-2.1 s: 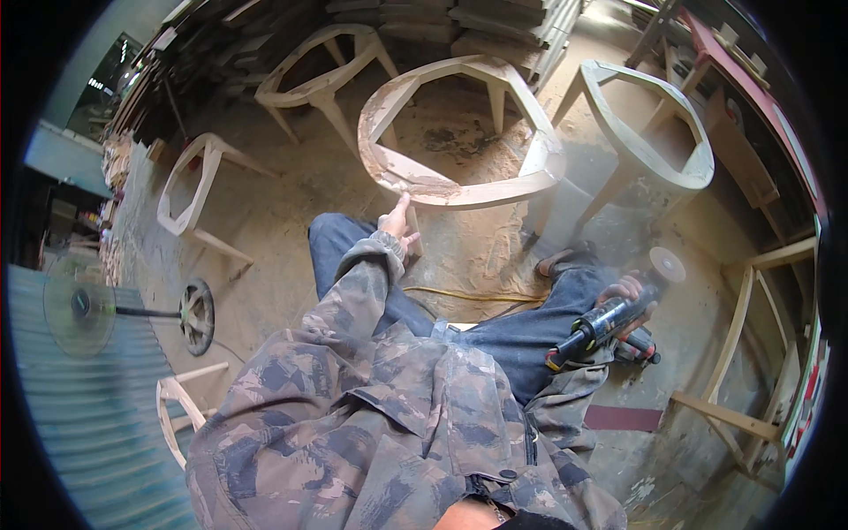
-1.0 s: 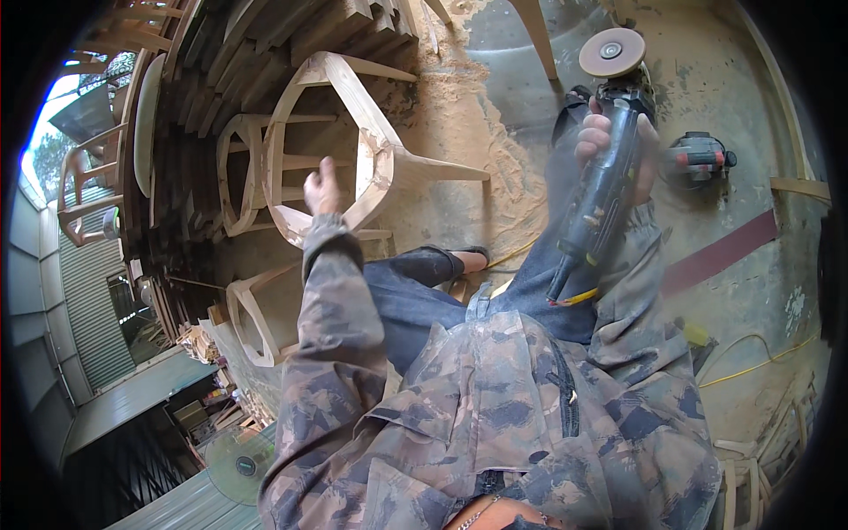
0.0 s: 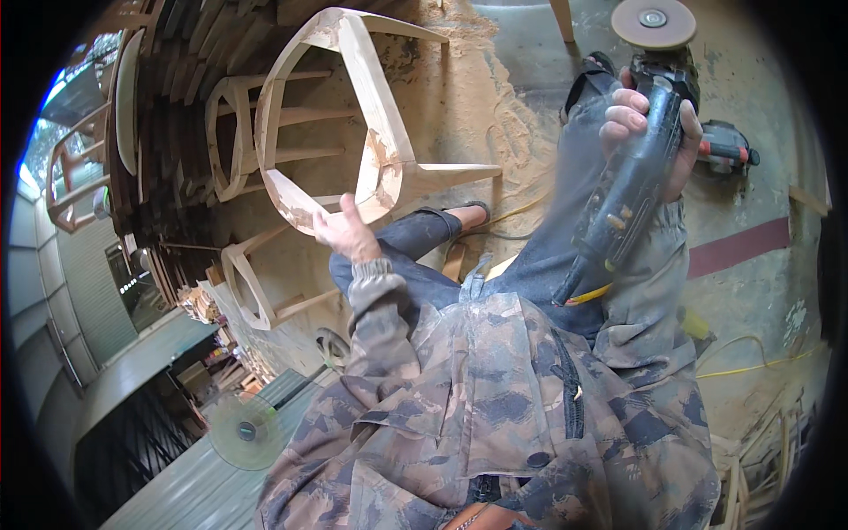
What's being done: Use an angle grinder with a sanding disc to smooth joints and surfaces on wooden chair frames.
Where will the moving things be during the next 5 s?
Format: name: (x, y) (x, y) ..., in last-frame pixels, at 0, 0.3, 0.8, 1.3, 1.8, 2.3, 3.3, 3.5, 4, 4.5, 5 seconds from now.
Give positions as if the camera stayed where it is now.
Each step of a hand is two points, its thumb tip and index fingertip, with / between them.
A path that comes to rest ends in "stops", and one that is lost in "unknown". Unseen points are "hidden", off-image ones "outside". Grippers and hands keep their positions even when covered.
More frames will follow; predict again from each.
pale wooden chair frame: (360, 132) (362, 134) (362, 128) (347, 111) (343, 100) (357, 130) (360, 130) (355, 136) (355, 118) (329, 104) (367, 103)
angle grinder with sanding disc: (636, 159) (649, 160) (635, 134) (640, 136) (631, 133) (632, 150) (658, 132) (642, 128) (634, 128) (646, 138) (633, 136)
left hand: (352, 194)/(319, 204) (355, 202)/(382, 188) (361, 167)/(378, 156) (323, 135)/(340, 128) (316, 137)/(333, 128) (351, 193)/(384, 184) (356, 182)/(374, 188) (351, 188)/(367, 187) (348, 146)/(370, 136) (310, 101)/(337, 89) (369, 143)/(405, 127)
right hand: (695, 113)/(626, 75) (698, 110)/(633, 72) (669, 92)/(628, 83) (675, 93)/(635, 82) (661, 94)/(622, 84) (669, 104)/(623, 87) (691, 100)/(649, 75) (682, 89)/(648, 77) (667, 79)/(627, 67) (679, 89)/(636, 72) (669, 90)/(633, 79)

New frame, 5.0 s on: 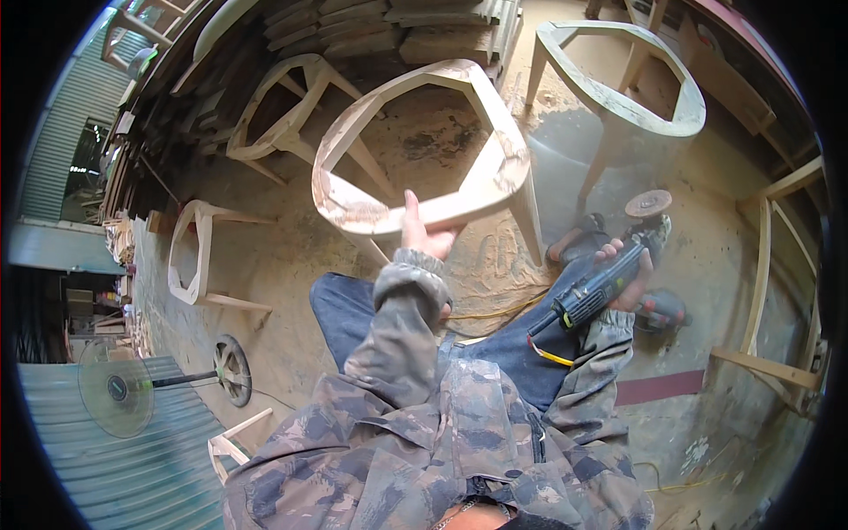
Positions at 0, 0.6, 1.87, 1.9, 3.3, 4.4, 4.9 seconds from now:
pale wooden chair frame: (427, 162) (424, 161) (404, 175) (404, 175) (404, 175) (401, 198) (409, 202)
angle grinder with sanding disc: (607, 276) (603, 275) (604, 279) (606, 282) (631, 303) (614, 277) (621, 285)
left hand: (408, 193)/(436, 198) (408, 187)/(420, 197) (396, 120)/(387, 143) (405, 109)/(395, 137) (327, 92)/(364, 122) (441, 273)/(413, 236) (411, 244)/(401, 215)
right hand: (646, 251)/(623, 238) (643, 254)/(620, 234) (649, 270)/(622, 236) (647, 269)/(620, 236) (670, 291)/(650, 259) (655, 251)/(629, 242) (670, 270)/(648, 242)

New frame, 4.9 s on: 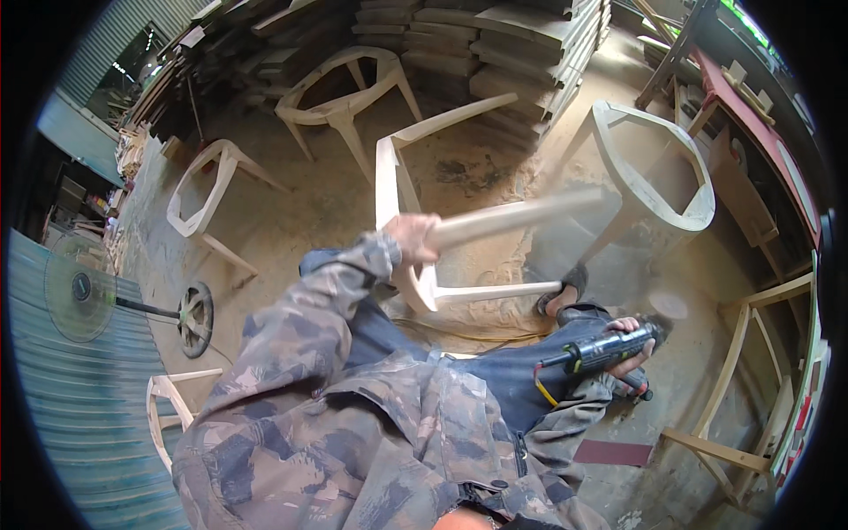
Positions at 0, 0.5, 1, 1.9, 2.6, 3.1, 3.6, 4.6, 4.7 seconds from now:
pale wooden chair frame: (444, 219) (448, 243) (472, 248) (473, 249) (465, 234) (458, 250) (458, 250) (469, 266) (470, 265)
angle grinder with sanding disc: (610, 347) (621, 356) (623, 348) (593, 352) (543, 307) (506, 192) (502, 186) (465, 193) (462, 194)
left hand: (437, 256)/(435, 227) (435, 238)/(430, 214) (459, 245)/(459, 217) (480, 250)/(479, 223) (507, 263)/(498, 239) (475, 207)/(466, 189) (487, 237)/(484, 194) (418, 201)/(425, 213) (419, 201)/(428, 213)
right hand: (654, 345)/(642, 316) (657, 346)/(642, 327) (660, 334)/(641, 322) (627, 327)/(600, 323) (551, 257)/(536, 263) (521, 156)/(505, 163) (520, 163)/(503, 169) (457, 210)/(477, 188) (454, 211)/(475, 189)

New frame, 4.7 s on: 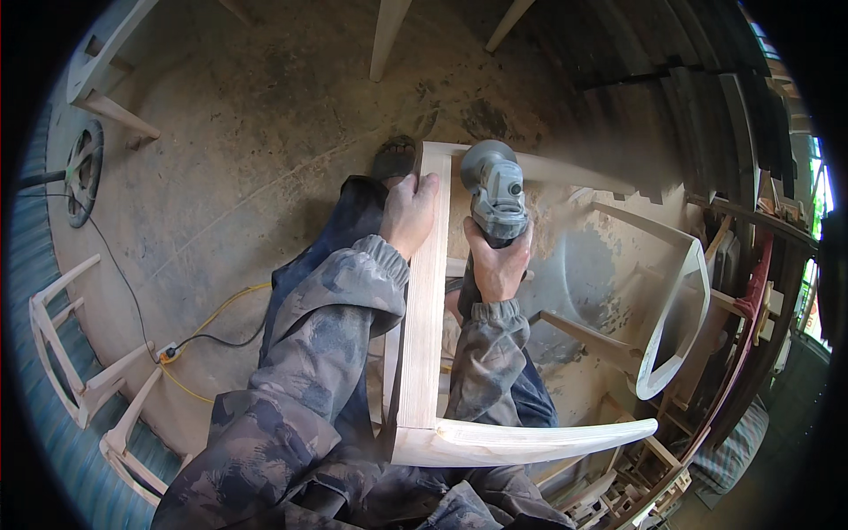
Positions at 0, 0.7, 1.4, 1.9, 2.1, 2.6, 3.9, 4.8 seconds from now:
pale wooden chair frame: (444, 311) (442, 308) (436, 311) (452, 322) (452, 322) (452, 322) (457, 311) (446, 294)
angle grinder with sanding disc: (497, 201) (492, 196) (501, 197) (545, 266) (550, 259) (556, 242) (521, 215) (513, 207)
left hand: (432, 171)/(429, 181) (432, 170)/(425, 183) (427, 170)/(419, 180) (525, 312)/(505, 255) (520, 322)/(514, 270) (537, 310)/(534, 271) (430, 165)/(423, 164) (419, 169)/(419, 170)
right hand: (471, 222)/(515, 204) (468, 214)/(512, 197) (480, 213)/(517, 199) (591, 251)/(563, 238) (584, 254)/(557, 239) (665, 415)/(659, 391) (497, 247)/(539, 211) (490, 246)/(538, 201)

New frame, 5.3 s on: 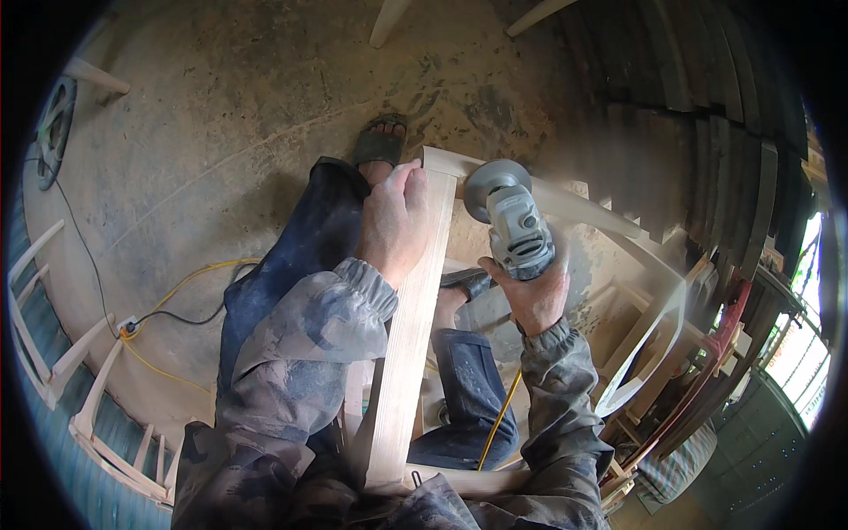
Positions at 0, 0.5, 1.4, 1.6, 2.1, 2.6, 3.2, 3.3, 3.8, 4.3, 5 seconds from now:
angle grinder with sanding disc: (514, 225) (515, 224) (516, 223) (515, 222) (507, 233) (499, 253) (494, 234) (494, 248) (498, 229) (511, 237) (519, 229)

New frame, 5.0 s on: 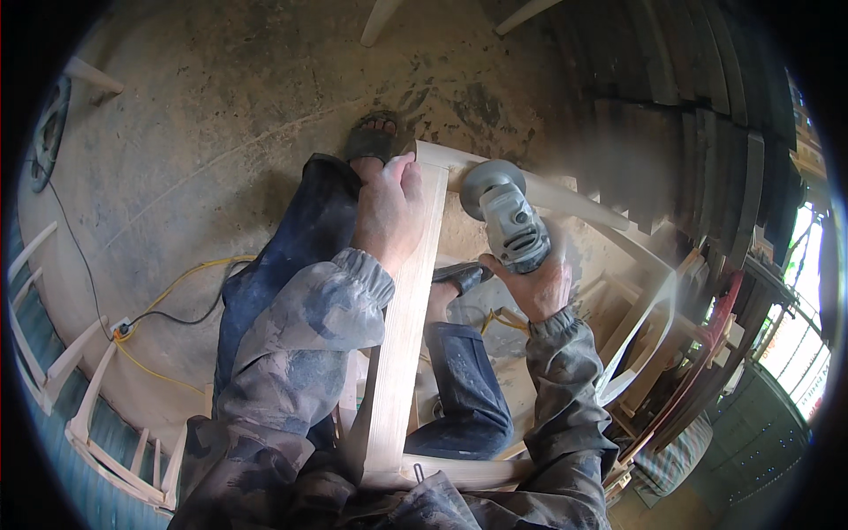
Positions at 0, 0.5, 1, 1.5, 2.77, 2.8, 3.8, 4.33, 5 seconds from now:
angle grinder with sanding disc: (509, 221) (505, 212) (507, 208) (503, 209) (509, 219) (510, 221) (492, 226) (497, 238) (495, 232)
right hand: (487, 260)/(539, 217) (485, 253)/(541, 208) (484, 250)/(541, 206) (482, 251)/(539, 206) (486, 258)/(542, 219) (487, 259)/(542, 220) (476, 268)/(526, 223) (482, 279)/(530, 234) (478, 271)/(526, 227)

